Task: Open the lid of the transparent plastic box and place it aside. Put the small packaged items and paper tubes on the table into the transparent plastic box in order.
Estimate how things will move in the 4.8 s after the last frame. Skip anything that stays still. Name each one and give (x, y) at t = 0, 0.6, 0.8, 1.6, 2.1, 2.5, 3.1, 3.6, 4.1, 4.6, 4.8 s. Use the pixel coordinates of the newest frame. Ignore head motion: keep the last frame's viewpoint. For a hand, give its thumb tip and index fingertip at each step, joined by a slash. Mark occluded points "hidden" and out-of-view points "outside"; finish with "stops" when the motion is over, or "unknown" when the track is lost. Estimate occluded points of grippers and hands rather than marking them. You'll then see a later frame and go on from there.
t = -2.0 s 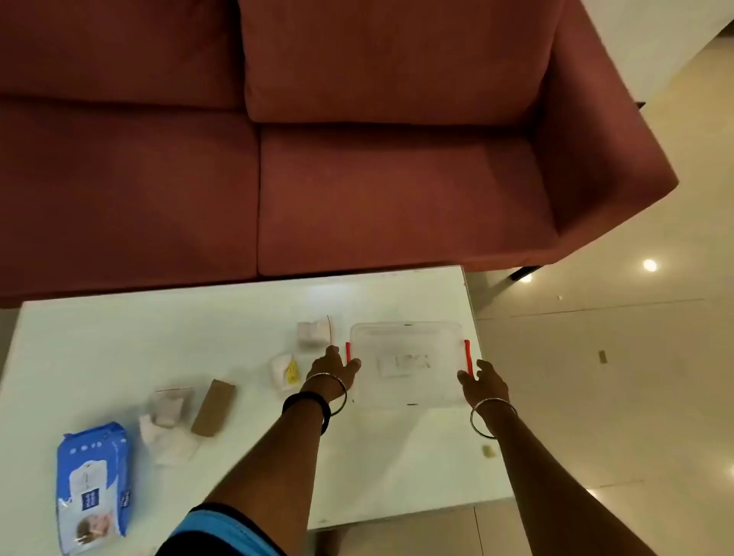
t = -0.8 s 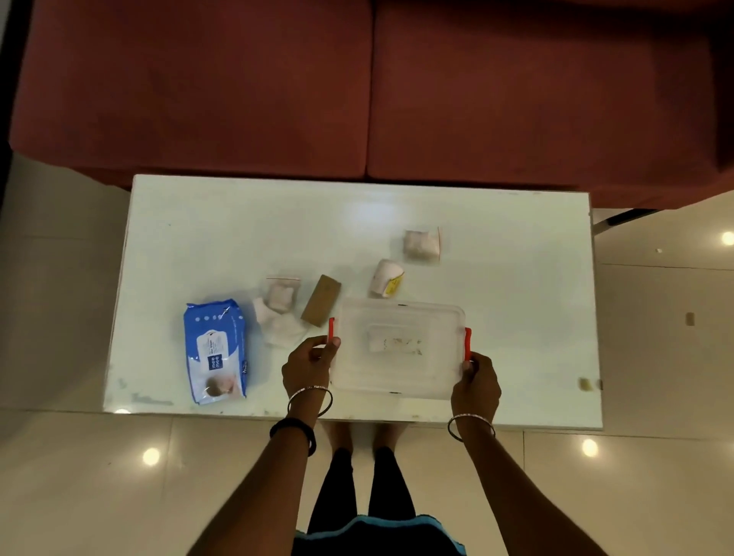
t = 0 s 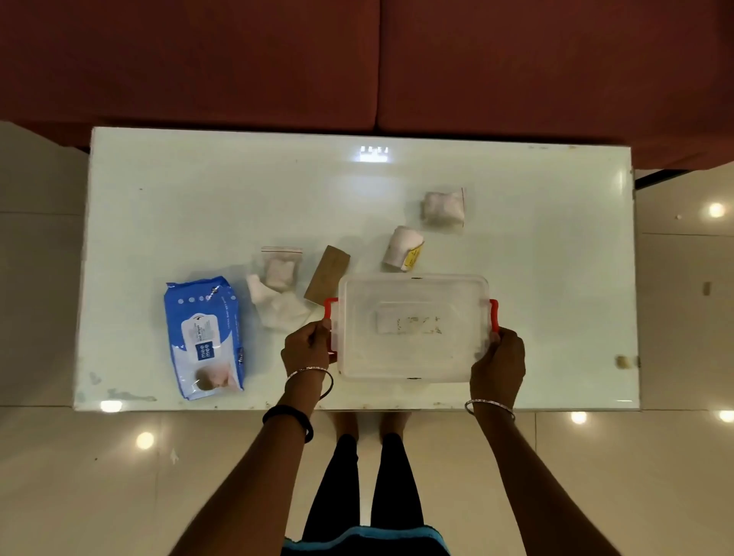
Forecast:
transparent plastic lid: (413, 327) (414, 325) (417, 326) (414, 327) (519, 372) (587, 275) (532, 287) (538, 284) stops
small zip bag of white cotton: (444, 207) (444, 207) (444, 207) (444, 207) (444, 207) (444, 207) (444, 207) (444, 207) (444, 207) (439, 208) (453, 195)
white roll with yellow label: (404, 248) (404, 248) (404, 248) (404, 248) (404, 248) (404, 248) (404, 248) (404, 248) (407, 241) (367, 246) (344, 265)
left hand: (323, 326)/(330, 326) (329, 327)/(337, 328) (331, 327)/(339, 328) (332, 325)/(339, 333) (331, 329)/(337, 325) (331, 331)/(337, 328) (331, 332)/(338, 328) (360, 235)/(356, 244) (423, 246)/(393, 234) (388, 239)/(359, 232) (362, 258)/(330, 251)
right hand: (499, 343)/(495, 337) (482, 347)/(479, 342) (493, 324)/(489, 311) (323, 351)/(334, 302) (508, 407)/(529, 355) (608, 337)/(621, 332) (541, 369)/(536, 361) (502, 247)/(500, 245) (465, 215)/(464, 228) (436, 191)/(450, 210) (442, 190)/(456, 196)

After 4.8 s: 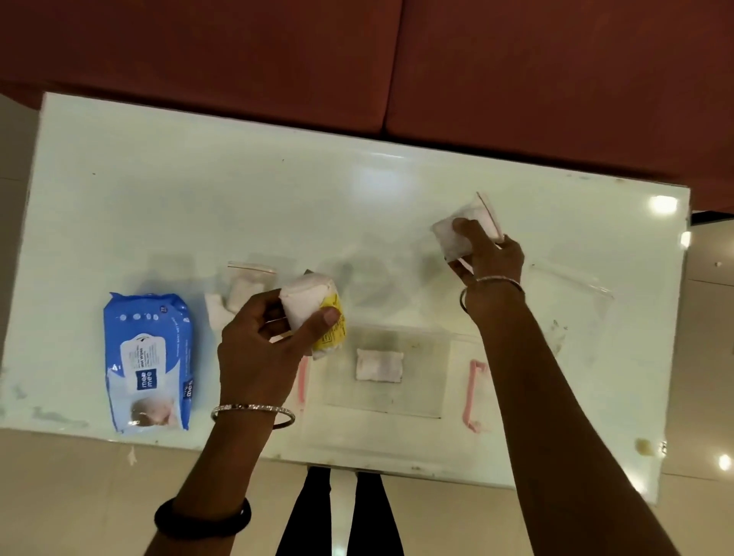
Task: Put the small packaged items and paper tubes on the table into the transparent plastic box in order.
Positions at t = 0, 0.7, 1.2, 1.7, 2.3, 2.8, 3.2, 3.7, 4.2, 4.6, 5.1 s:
small zip bag of white cotton: (466, 229) (349, 346) (344, 353) stops
white roll with yellow label: (313, 312) (279, 377) (325, 393) (394, 357) (384, 357) stops
brown paper tube: (303, 305) (303, 305) (303, 305) (303, 305) (303, 305) (296, 307) (293, 278) (425, 371) (386, 407) (360, 398) (356, 399)
small zip bag of white cotton: (247, 288) (247, 288) (247, 288) (247, 288) (247, 288) (247, 288) (247, 288) (261, 293) (286, 373) (295, 387) (337, 420)
left hand: (331, 315)/(298, 290) (289, 390)/(259, 348) (336, 402)/(302, 388) (301, 386)/(294, 374) (242, 347)/(241, 343) (215, 328)/(197, 319) (251, 294)/(222, 282) (268, 294)/(240, 283) (302, 375)/(283, 355) (310, 390)/(295, 373) (361, 427)/(338, 394)
right hand: (452, 223)/(470, 230) (335, 340)/(363, 338) (317, 437)/(338, 384) (373, 369)/(408, 361) (371, 344)/(379, 336) (280, 294)/(317, 265) (280, 257)/(312, 239) (432, 354)/(454, 326) (394, 401)/(408, 390) (370, 391)/(395, 383) (358, 419)/(356, 400)

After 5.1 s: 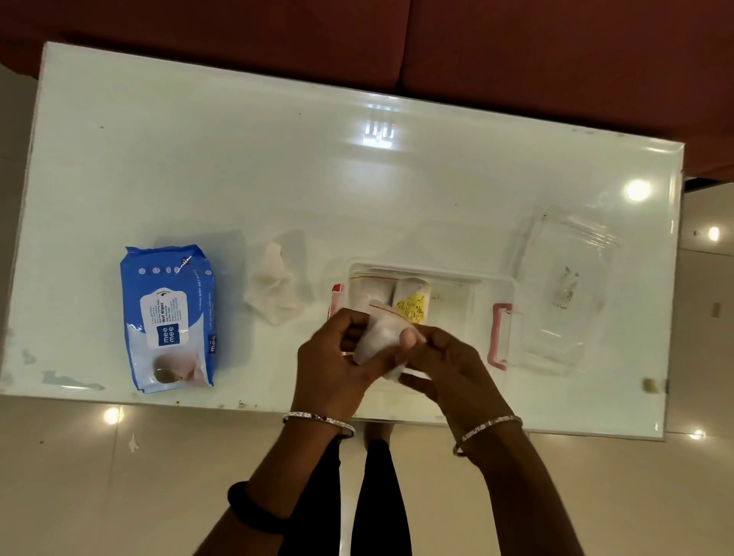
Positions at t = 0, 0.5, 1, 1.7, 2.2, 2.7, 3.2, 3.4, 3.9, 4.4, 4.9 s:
small zip bag of white cotton: (385, 340) (459, 306) (446, 305) stops
white gauze roll: (273, 285) (273, 285) (273, 285) (285, 262) (255, 270) (237, 246) (188, 265) (210, 270) (254, 288) (275, 303) (283, 311)
left hand: (407, 349)/(379, 323) (357, 330)/(347, 307) (276, 292)/(275, 287) (299, 259)/(278, 253) (296, 274)/(281, 250) (242, 267)/(255, 233) (215, 282)/(203, 214) (231, 282)/(201, 224) (254, 279)/(264, 252) (254, 288)/(278, 276) (260, 307)/(285, 289)
right hand: (406, 338)/(395, 332) (463, 304)/(470, 301) (451, 300)/(465, 284) (344, 269)/(335, 260) (277, 275)/(280, 244) (258, 276)/(289, 254) (265, 236)/(257, 176) (265, 242)/(250, 219) (293, 307)/(284, 238) (303, 306)/(298, 263) (312, 312)/(307, 266)

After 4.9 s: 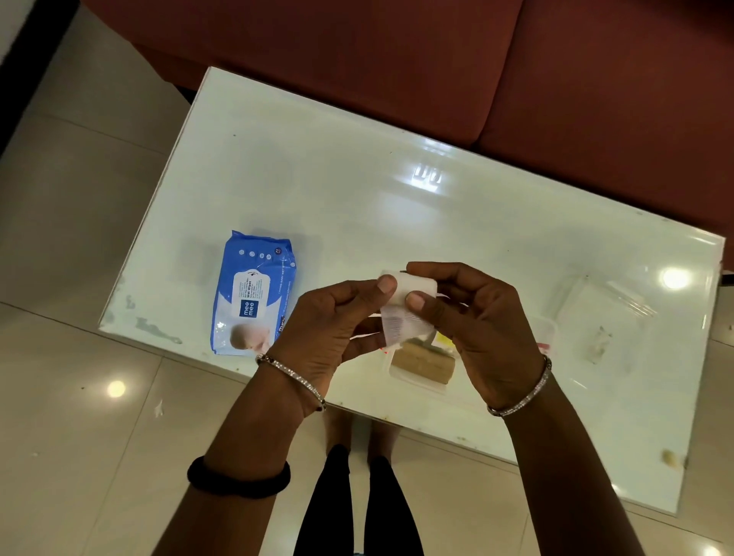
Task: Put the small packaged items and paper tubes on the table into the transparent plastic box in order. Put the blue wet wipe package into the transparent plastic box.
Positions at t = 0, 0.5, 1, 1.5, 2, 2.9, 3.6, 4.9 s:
white gauze roll: (408, 292) (398, 303) (397, 307) (397, 309) (401, 315) (423, 364) (475, 381) hidden
left hand: (388, 287)/(395, 281) (385, 292)/(392, 278) (384, 291)/(389, 288) (389, 308)/(390, 286) (390, 313)/(395, 295) (404, 371)/(419, 346) (400, 345)/(399, 326) (235, 348)/(241, 356)
right hand: (417, 300)/(412, 269) (409, 303)/(401, 285) (404, 304)/(399, 291) (416, 301)/(403, 289) (420, 303)/(403, 291) (422, 380)/(414, 358) (466, 364)/(475, 375) (257, 261)/(276, 229)

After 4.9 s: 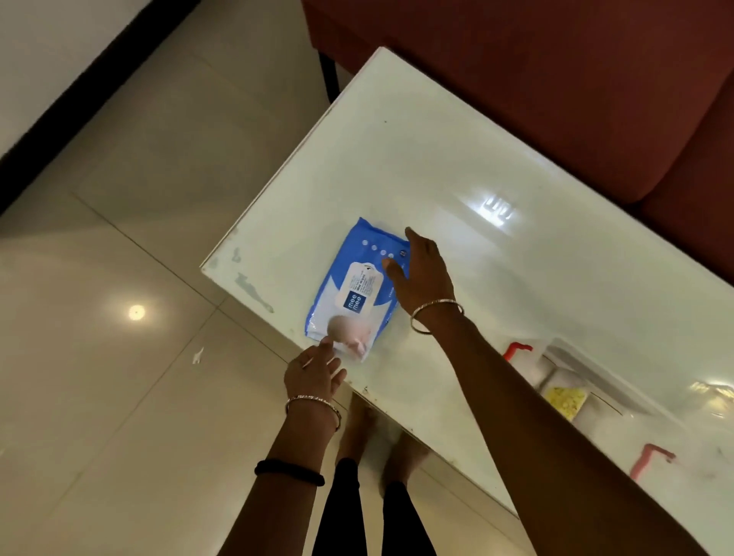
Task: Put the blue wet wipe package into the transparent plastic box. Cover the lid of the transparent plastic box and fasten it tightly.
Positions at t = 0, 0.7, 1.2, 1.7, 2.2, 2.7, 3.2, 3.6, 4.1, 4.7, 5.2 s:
transparent plastic lid: (702, 441) (702, 441) (702, 441) (702, 441) (702, 441) (702, 441) (702, 441) (702, 441) (733, 470) outside (615, 442)
blue wet wipe package: (359, 290) (372, 316) (519, 389) (587, 424) (568, 422) (561, 419) stops
left hand: (333, 339)/(333, 349) (347, 337)/(343, 332) (479, 384)/(463, 360) (569, 404)/(545, 369) (560, 440)/(579, 383) (558, 444)/(575, 394) (733, 420)/(723, 419) outside outside (701, 376)/(728, 371) (527, 387)/(571, 350)
right hand: (387, 259)/(410, 231) (430, 308)/(442, 306) (591, 437)/(599, 407) (647, 476)/(629, 473) (630, 477)/(627, 465) (586, 469)/(639, 447) outside (692, 540)/outside (718, 551)/(712, 554) outside (682, 522)/outside

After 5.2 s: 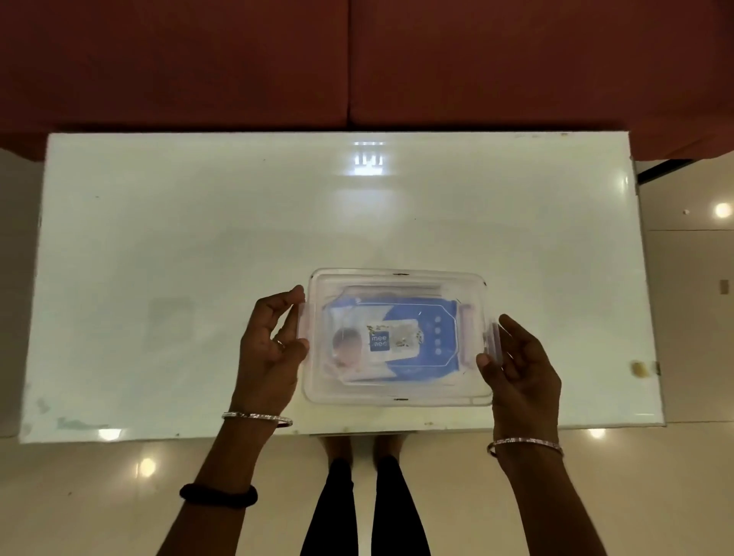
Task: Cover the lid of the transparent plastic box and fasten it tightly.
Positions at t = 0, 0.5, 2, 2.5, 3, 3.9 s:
transparent plastic box with red latches: (392, 337) (392, 337) (391, 338) (393, 337) (391, 339) (345, 258)
transparent plastic lid: (398, 336) (393, 335) (396, 337) (395, 336) (391, 338) (344, 256)
blue wet wipe package: (391, 338) (391, 338) (391, 338) (391, 338) (391, 338) (350, 267)
left hand: (303, 347)/(298, 298) (317, 344)/(297, 305) (315, 346)/(300, 328) (313, 343)/(298, 328) (312, 346)/(298, 327) (263, 261)/(247, 241)
right hand: (479, 360)/(505, 320) (469, 355)/(491, 322) (471, 363)/(460, 335) (463, 364)/(468, 344) (470, 360)/(487, 336) (424, 276)/(441, 259)

